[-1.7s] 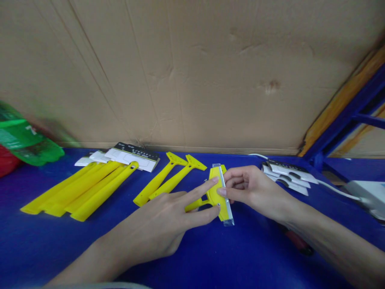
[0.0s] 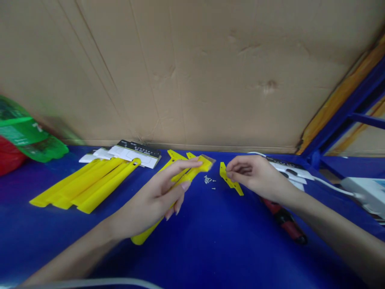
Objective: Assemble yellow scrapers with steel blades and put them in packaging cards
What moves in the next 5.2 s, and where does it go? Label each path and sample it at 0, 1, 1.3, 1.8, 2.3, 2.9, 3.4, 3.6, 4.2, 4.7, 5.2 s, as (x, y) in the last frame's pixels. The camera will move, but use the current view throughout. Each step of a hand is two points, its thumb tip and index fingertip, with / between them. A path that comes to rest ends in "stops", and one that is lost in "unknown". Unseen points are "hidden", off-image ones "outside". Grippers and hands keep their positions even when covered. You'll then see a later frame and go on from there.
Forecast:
yellow scraper with steel blade: (171, 197) (177, 206) (176, 209) (179, 205) (171, 196) (171, 196) (173, 195) (174, 197) (181, 211) (184, 219) (186, 220)
small silver screw: hidden (213, 174) (213, 179) (207, 170) (201, 162) (201, 163) (203, 166) (204, 167) (216, 181) (223, 189) (228, 196)
left hand: (190, 182)/(202, 165) (194, 183)/(199, 167) (195, 184)/(200, 167) (193, 185)/(201, 168) (185, 172)/(187, 153) (186, 175)/(189, 155) (188, 176)/(191, 157) (191, 179)/(192, 159) (201, 186)/(204, 170) (207, 192)/(211, 175) (206, 199)/(215, 181)
right hand: (225, 174)/(226, 175) (218, 173)/(225, 178) (220, 176)/(223, 182) (216, 182)/(220, 171) (224, 180)/(218, 178) (218, 184)/(210, 185) (232, 199)/(225, 202) (234, 202)/(225, 205) (220, 176)/(221, 179) (214, 176)/(220, 179) (215, 186)/(214, 170)

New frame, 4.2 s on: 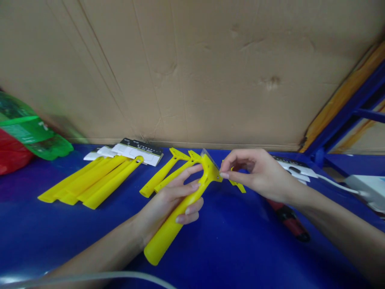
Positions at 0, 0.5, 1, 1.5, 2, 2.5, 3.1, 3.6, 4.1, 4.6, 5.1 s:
yellow scraper with steel blade: (183, 207) (186, 215) (189, 216) (190, 215) (189, 213) (183, 208) (184, 203) (185, 204) (186, 203) stops
red and black screwdriver: (280, 210) (280, 210) (280, 210) (280, 210) (280, 210) (278, 193) (285, 185) (283, 188) (282, 182) stops
small silver screw: (218, 177) (225, 185) (230, 192) (232, 193) (226, 185) (218, 176) stops
small silver screw: (220, 173) (215, 175) (216, 174) (216, 174) (216, 173) (207, 165) (204, 163) (205, 164) (207, 165) stops
left hand: (203, 183)/(206, 167) (209, 188)/(213, 172) (208, 196)/(217, 178) (209, 198)/(219, 179) (206, 189)/(213, 172) (203, 183)/(204, 165) (200, 180)/(200, 165) (199, 182)/(202, 165) (204, 181)/(206, 168) stops
right hand: (221, 173)/(223, 176) (216, 172)/(222, 176) (217, 182)/(216, 167) (218, 186)/(221, 178) (235, 162)/(236, 161) (268, 192)/(273, 186) (273, 194)/(267, 186) (274, 198)/(269, 187) (284, 190)/(284, 180) (289, 184)/(284, 180) (288, 182)/(285, 180)

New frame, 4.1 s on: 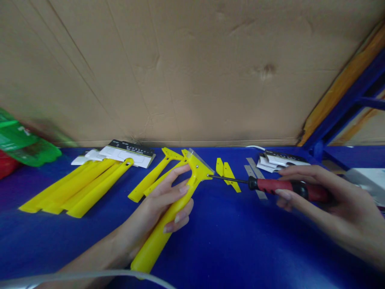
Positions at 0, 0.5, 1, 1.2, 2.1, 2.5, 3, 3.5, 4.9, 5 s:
yellow scraper with steel blade: (174, 210) (174, 211) (176, 212) (177, 214) (187, 212) (186, 215) (190, 210) (192, 210) (192, 215) (192, 214)
red and black screwdriver: (274, 186) (272, 184) (271, 183) (270, 185) (271, 178) (276, 177) (270, 175) (269, 179) (274, 180) (277, 179)
small silver screw: (197, 166) (197, 167) (198, 167) (199, 170) (202, 164) (203, 168) (203, 167) (204, 168) (206, 168) (207, 168)
left hand: (193, 185)/(196, 170) (193, 185)/(196, 171) (194, 186)/(197, 171) (196, 188)/(196, 172) (208, 183)/(200, 166) (209, 187)/(202, 171) (209, 184)/(201, 171) (210, 185)/(202, 172) (214, 187)/(202, 170) (214, 188)/(202, 171)
right hand: (279, 190)/(279, 179) (284, 184)/(279, 178) (283, 182)/(281, 179) (278, 188)/(273, 173) (285, 168)/(276, 172) (288, 178)/(285, 171) (285, 174)/(283, 172) (277, 183)/(274, 175) (284, 182)/(281, 164) (285, 180)/(283, 167)

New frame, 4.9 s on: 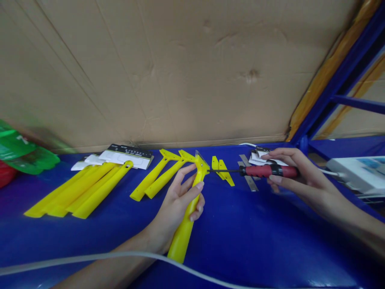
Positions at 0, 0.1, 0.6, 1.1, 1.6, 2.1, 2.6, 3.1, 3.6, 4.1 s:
red and black screwdriver: (260, 171) (262, 170) (261, 170) (261, 168) (262, 172) (262, 175) (261, 175) (262, 176) (262, 181) (263, 187)
right hand: (269, 173)/(268, 158) (270, 171)/(269, 160) (271, 171)/(268, 162) (272, 163)/(271, 164) (271, 161)/(269, 170) (271, 160)/(267, 170) (272, 162)/(267, 175) (270, 165)/(270, 182) (261, 179)/(255, 178) (259, 194)/(248, 179)

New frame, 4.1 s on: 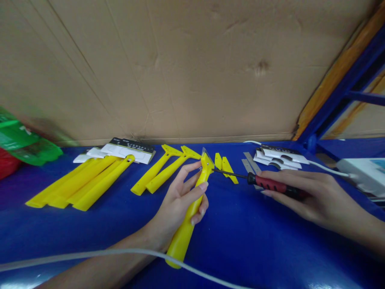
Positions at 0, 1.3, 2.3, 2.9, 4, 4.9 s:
red and black screwdriver: (269, 185) (277, 175) (270, 175) (273, 165) (276, 173) (273, 173)
right hand: (264, 192)/(253, 177) (275, 178)/(269, 174) (280, 172)/(274, 160) (290, 163)/(283, 155) (295, 153)/(277, 167) (294, 155)/(278, 169)

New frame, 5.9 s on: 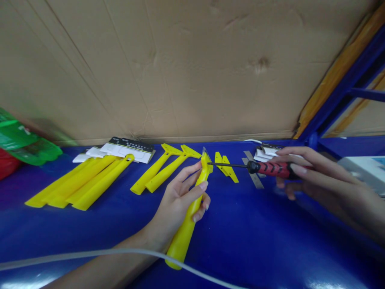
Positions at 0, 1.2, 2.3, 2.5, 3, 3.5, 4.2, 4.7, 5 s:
yellow scraper with steel blade: (191, 207) (192, 208) (192, 206) (193, 208) (195, 210) (195, 208) (194, 210) (195, 199) (209, 193)
red and black screwdriver: (272, 169) (272, 170) (272, 171) (273, 173) (280, 177) (277, 177) (274, 179) (289, 174) (270, 182)
left hand: (214, 182)/(205, 166) (211, 182)/(205, 167) (212, 182)/(200, 160) (213, 181)/(203, 159) (216, 183)/(203, 154) (216, 181)/(202, 157) (216, 181)/(202, 158) (223, 170)/(197, 154) (235, 163)/(217, 149)
right hand: (288, 163)/(276, 156) (295, 157)/(280, 164) (283, 179)/(277, 165) (287, 161)/(267, 172) (276, 189)/(270, 168) (269, 182)/(264, 174) (269, 185)/(259, 181) (273, 168)/(264, 157) (262, 183)/(248, 175)

